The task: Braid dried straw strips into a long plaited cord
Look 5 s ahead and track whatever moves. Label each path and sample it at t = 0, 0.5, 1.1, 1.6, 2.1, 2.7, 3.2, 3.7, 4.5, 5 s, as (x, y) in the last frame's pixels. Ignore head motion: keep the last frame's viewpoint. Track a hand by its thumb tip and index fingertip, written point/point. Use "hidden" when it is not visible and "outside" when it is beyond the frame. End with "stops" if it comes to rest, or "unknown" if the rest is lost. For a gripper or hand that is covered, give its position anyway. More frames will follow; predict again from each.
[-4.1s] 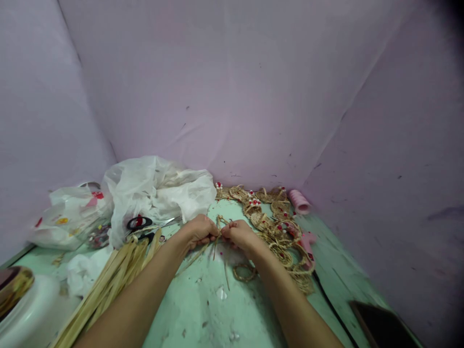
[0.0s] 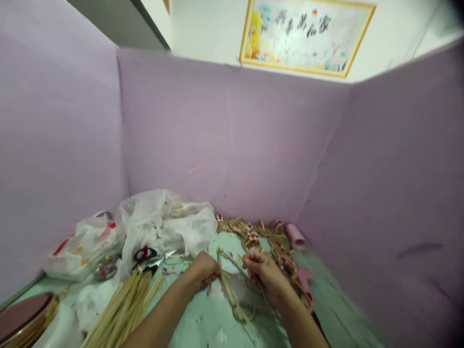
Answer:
left hand: (222, 274)/(217, 272) (221, 272)/(218, 273) (219, 272)/(217, 272) (220, 272)/(216, 272) (222, 271)/(216, 271) (219, 273)/(216, 272) (219, 274)/(217, 274) (217, 273)/(215, 272) (217, 274)/(215, 275) (212, 275)/(217, 278)
right hand: (242, 261)/(247, 264) (231, 260)/(231, 261) (228, 265)/(226, 266) (230, 268)/(226, 268) (233, 264)/(228, 266) (226, 264)/(227, 279) (225, 274)/(227, 277) (221, 271)/(223, 269) (222, 276)/(225, 275) (222, 276)/(222, 278)

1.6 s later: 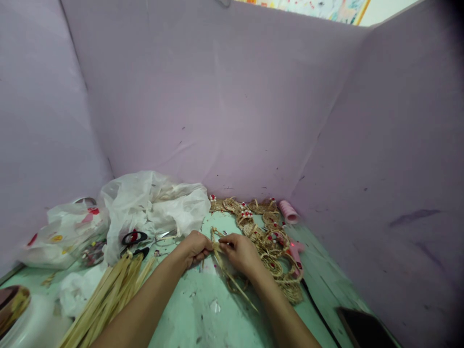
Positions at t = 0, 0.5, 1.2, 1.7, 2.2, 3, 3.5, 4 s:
left hand: (212, 249)/(209, 250) (215, 248)/(208, 250) (212, 250)/(208, 250) (212, 251)/(210, 252) (210, 250)/(208, 250) (210, 252)/(208, 253) (205, 253)/(209, 255) (220, 263)/(219, 260)
right hand: (223, 245)/(219, 245) (226, 241)/(221, 243) (219, 241)/(221, 255) (219, 251)/(220, 253) (214, 248)/(216, 247) (216, 253)/(218, 252) (215, 253)/(215, 255) (219, 254)/(219, 253)

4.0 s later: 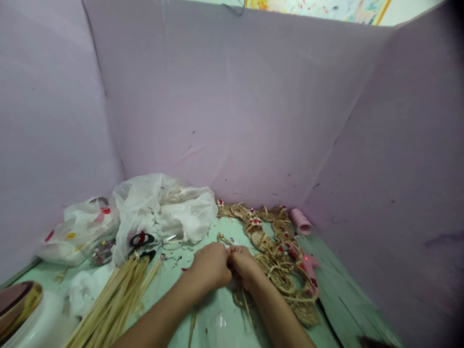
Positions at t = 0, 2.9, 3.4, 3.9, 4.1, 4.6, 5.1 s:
plaited straw cord: (227, 246) (222, 249) (220, 251) stops
dried straw strip: hidden hidden (136, 302) (250, 313) (253, 315) (258, 304) (247, 298)
left hand: (227, 271)/(226, 269) (218, 267)/(222, 265) unknown
right hand: (225, 261)/(226, 260) (135, 274)/(138, 280) (156, 232)/(165, 232) (235, 259)/(238, 263) (234, 260)/(233, 261) (232, 263)/(226, 265) (224, 259)/(223, 265)

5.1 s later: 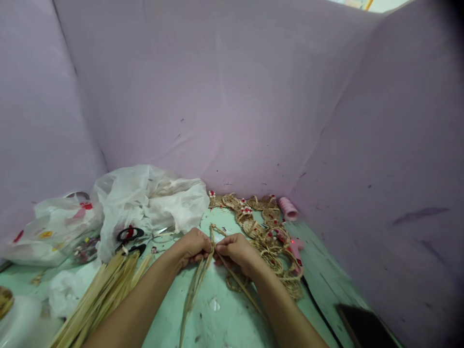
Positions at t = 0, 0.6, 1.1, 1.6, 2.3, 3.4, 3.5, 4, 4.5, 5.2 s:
dried straw strip: (239, 283) (244, 288) (240, 282) (238, 286) (235, 291) (238, 286) (241, 287) (243, 295) (232, 301) (217, 307)

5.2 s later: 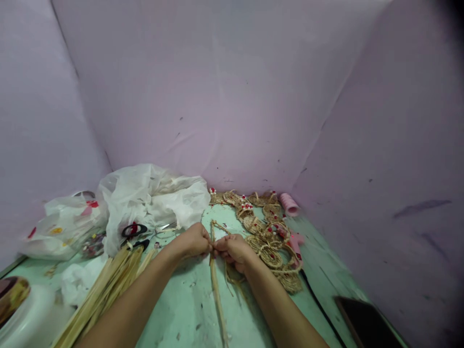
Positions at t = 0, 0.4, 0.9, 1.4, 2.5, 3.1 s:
plaited straw cord: (213, 242) (217, 231) (216, 241) stops
dried straw strip: (218, 298) (218, 308) (215, 302) (215, 300) (181, 301) (222, 305)
left hand: (207, 249)/(210, 254) (218, 257)/(218, 259) (218, 248)/(218, 252) (217, 248)/(214, 251) (209, 253)/(209, 256) (214, 246)/(215, 251)
right hand: (215, 246)/(218, 249) (219, 249)/(223, 247) (220, 250)/(218, 250) (221, 253)/(220, 258) (217, 252)/(217, 252) (215, 247)/(217, 252)

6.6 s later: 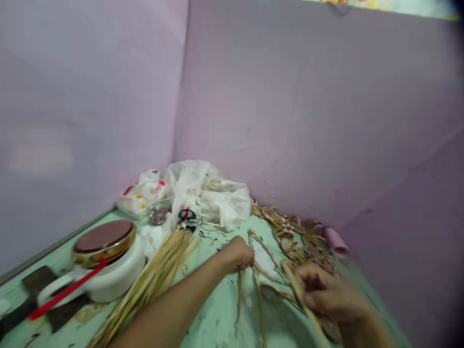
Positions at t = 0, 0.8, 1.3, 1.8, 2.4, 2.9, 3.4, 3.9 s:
dried straw strip: hidden (267, 327) (264, 325) (264, 321) stops
dried straw strip: (308, 311) (285, 324) (344, 301) (316, 271) (291, 246) (282, 245) (297, 307) (287, 311)
right hand: (301, 300)/(304, 301) (297, 299)/(285, 290) (338, 280)/(332, 279) unknown

